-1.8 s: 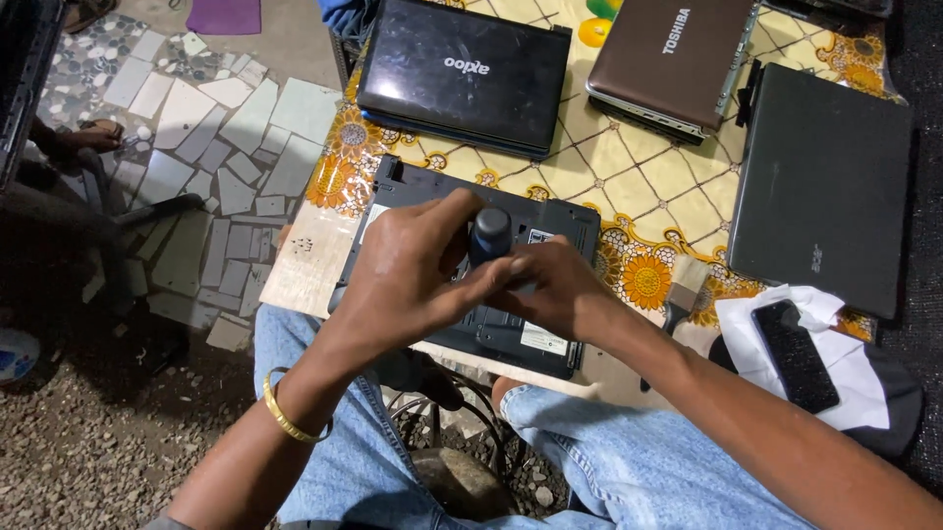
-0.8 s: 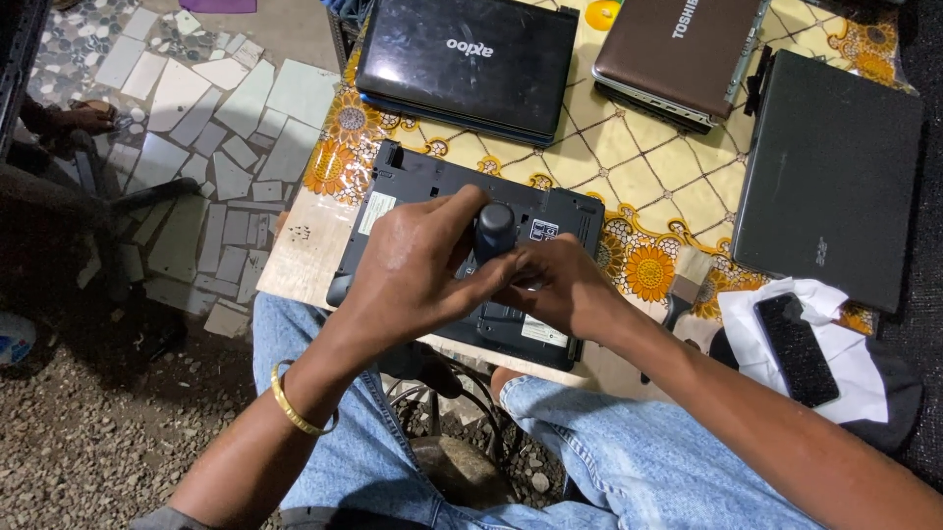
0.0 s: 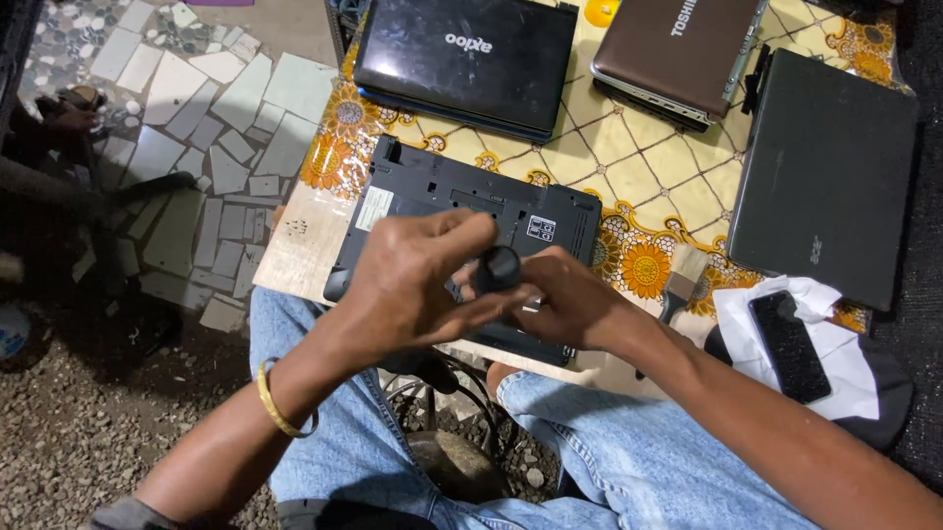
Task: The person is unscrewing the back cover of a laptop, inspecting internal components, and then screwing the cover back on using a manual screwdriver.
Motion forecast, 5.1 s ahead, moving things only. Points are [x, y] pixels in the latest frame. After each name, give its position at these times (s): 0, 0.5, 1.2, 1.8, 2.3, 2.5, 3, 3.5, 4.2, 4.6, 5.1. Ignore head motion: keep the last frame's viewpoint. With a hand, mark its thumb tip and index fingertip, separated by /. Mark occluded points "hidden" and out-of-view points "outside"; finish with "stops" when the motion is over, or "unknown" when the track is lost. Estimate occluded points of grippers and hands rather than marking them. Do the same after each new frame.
blue-handled screwdriver: [497, 275] [485, 277] [470, 292] [507, 276] [502, 272] [495, 268] stops
left hand: [527, 293]/[482, 276] [521, 313]/[484, 264] [525, 330]/[492, 258] [524, 315]/[501, 250] [522, 321]/[491, 257] [517, 310]/[508, 245] [521, 308]/[516, 261] [522, 305]/[517, 260] [522, 305]/[518, 259] [522, 309]/[519, 262] [527, 309]/[516, 254]
right hand: [496, 312]/[486, 306] [515, 342]/[498, 187] [497, 321]/[491, 202] [486, 309]/[495, 206] [495, 323]/[505, 202] [486, 313]/[491, 202] [490, 310]/[485, 224] [491, 309]/[486, 226] [492, 308]/[483, 226] [490, 310]/[483, 225] [488, 317]/[484, 229]

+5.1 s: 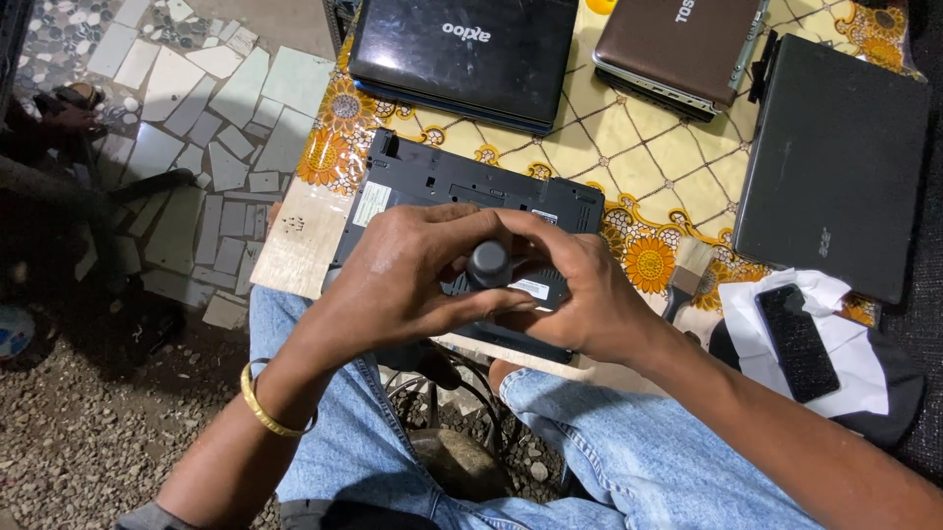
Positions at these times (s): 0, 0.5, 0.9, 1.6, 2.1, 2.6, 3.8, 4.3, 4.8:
blue-handled screwdriver: [488, 266] [485, 279] [500, 276] [604, 193] [607, 195] [604, 216] [614, 247] [621, 232] [596, 248]
small black vented cover panel: hidden hidden hidden [482, 246] [482, 246] [486, 250] [547, 236] [537, 183] [475, 67]
left hand: [528, 308]/[515, 250] [515, 324]/[504, 272] [524, 343]/[504, 249] [471, 287]/[446, 261] [475, 287]/[446, 261] [466, 278]/[449, 266] [495, 286]/[509, 264] [469, 191]/[480, 184] [432, 63]/[434, 59]
right hand: [488, 316]/[483, 224] [486, 327]/[485, 209] [491, 318]/[488, 212] [581, 206]/[600, 168] [584, 207]/[602, 167] [581, 216]/[595, 187] [570, 219]/[592, 218] [585, 198]/[606, 204] [560, 223]/[578, 219]

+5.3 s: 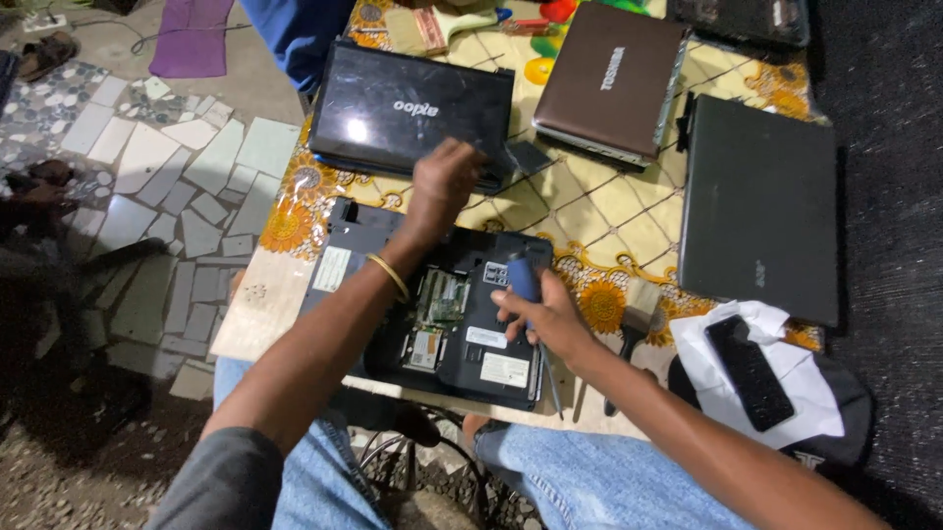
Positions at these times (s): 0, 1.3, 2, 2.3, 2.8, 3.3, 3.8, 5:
blue-handled screwdriver: [530, 312] [544, 260] [471, 294] [470, 302] [486, 299] [467, 313] [560, 271] [518, 269]
small black vented cover panel: [510, 159] [581, 203] stops
left hand: [479, 166]/[481, 165] [272, 458]/[283, 455] [341, 363]/[324, 329] [342, 361]/[324, 331] [342, 364]/[324, 332] [343, 364]/[325, 332] [343, 364]/[323, 333] [268, 382]/[280, 371]
right hand: [493, 293]/[512, 289] [522, 245]/[524, 240] [461, 303]/[456, 279] [457, 315]/[458, 290] [479, 312]/[474, 296] [451, 332]/[447, 314] [530, 239]/[535, 261] [510, 229]/[510, 238]

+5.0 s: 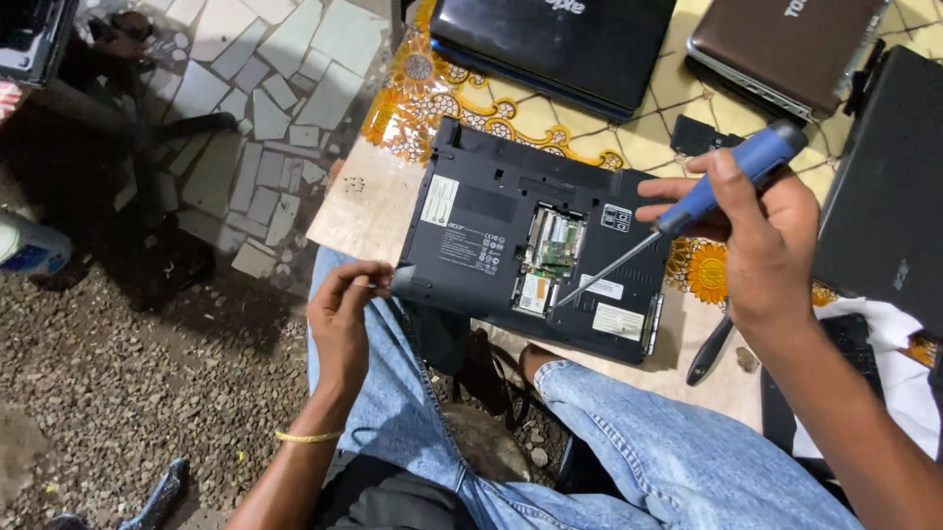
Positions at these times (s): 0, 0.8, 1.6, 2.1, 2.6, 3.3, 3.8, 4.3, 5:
blue-handled screwdriver: [695, 206] [602, 25] [472, 4] [448, 12] [434, 24] [437, 13] [469, 31] [475, 40] [720, 168]
left hand: [368, 274]/[380, 266] [415, 297]/[417, 274] [415, 306]/[419, 280] [418, 308]/[420, 283] [413, 297]/[415, 274] outside [507, 15]/outside [513, 43]/outside [452, 350]/[478, 273]
right hand: [714, 155]/[687, 168] [599, 44]/[595, 4] outside outside/[443, 16] outside/[426, 8] [484, 21]/outside [445, 62]/outside [459, 62]/outside [692, 182]/[689, 162]

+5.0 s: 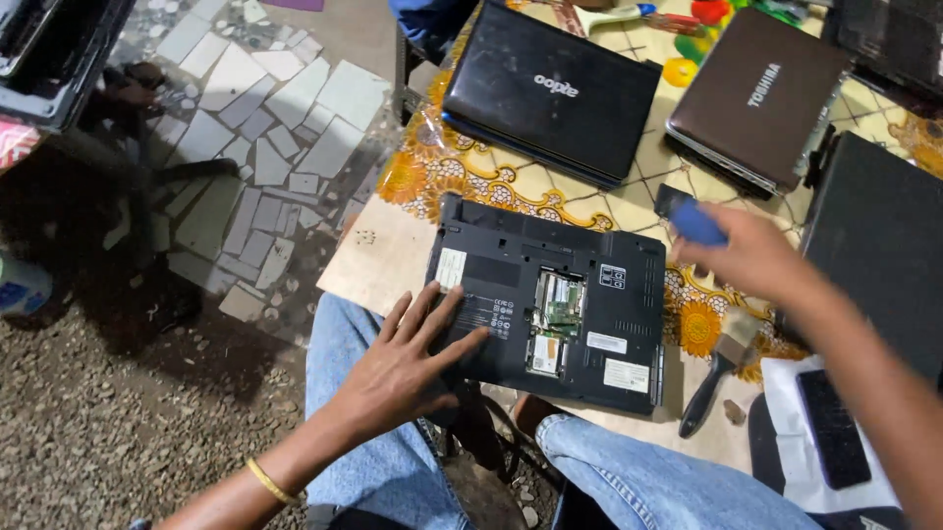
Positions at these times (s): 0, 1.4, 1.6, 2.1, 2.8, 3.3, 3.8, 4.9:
black Acer laptop with white underside labels: [544, 305] [540, 298] [548, 299] [559, 289] [569, 292] [555, 295] [534, 306] [601, 211]
blue-handled screwdriver: [703, 236] [694, 354] [698, 364] [708, 337] [720, 328] [709, 341] [685, 349] [756, 263]
small green circuit board: [560, 314] [560, 314] [560, 314] [560, 314] [560, 314] [630, 284] [699, 254] hidden
left hand: [457, 399]/[486, 325] [454, 361]/[480, 318] [459, 363]/[480, 314] [471, 348]/[506, 297] [528, 385]/[515, 319] [577, 305]/[568, 296] [707, 263]/[690, 259] [575, 269]/[592, 213]
right hand: [679, 247]/[675, 229] [660, 333]/[657, 333] [650, 324]/[656, 330] [663, 290]/[670, 313] [668, 289]/[698, 305] [656, 302]/[669, 314] [640, 306]/[655, 326] [771, 177]/[731, 204]

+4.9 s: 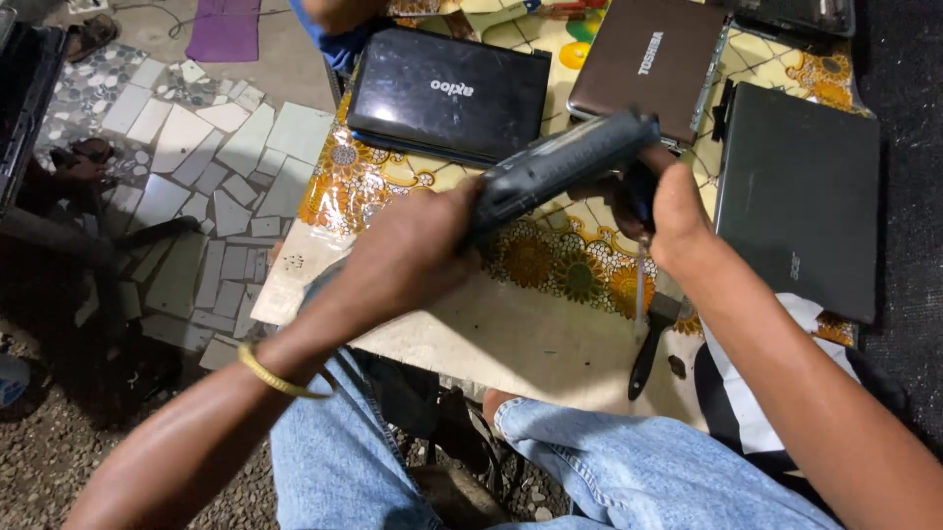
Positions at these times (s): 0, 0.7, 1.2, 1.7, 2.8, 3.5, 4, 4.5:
black Acer laptop with white underside labels: [494, 199] [417, 260] [464, 295] [491, 269] stops
blue-handled screwdriver: [642, 221] [583, 280] [573, 232] [578, 201] [629, 244] [620, 327] [633, 336] [626, 341]
left hand: [466, 257]/[474, 202] [386, 268]/[378, 257] [445, 331]/[425, 308] [496, 337]/[486, 331] [386, 339]/[386, 320] [381, 295]/[359, 292] [355, 288]/[366, 289] [433, 367]/[419, 326]
right hand: [633, 138]/[611, 170] [525, 249]/[546, 261] [516, 231]/[551, 240] [518, 209]/[549, 214] [572, 236]/[609, 249] [573, 327]/[604, 330] [581, 310]/[604, 324] [580, 299]/[614, 301]

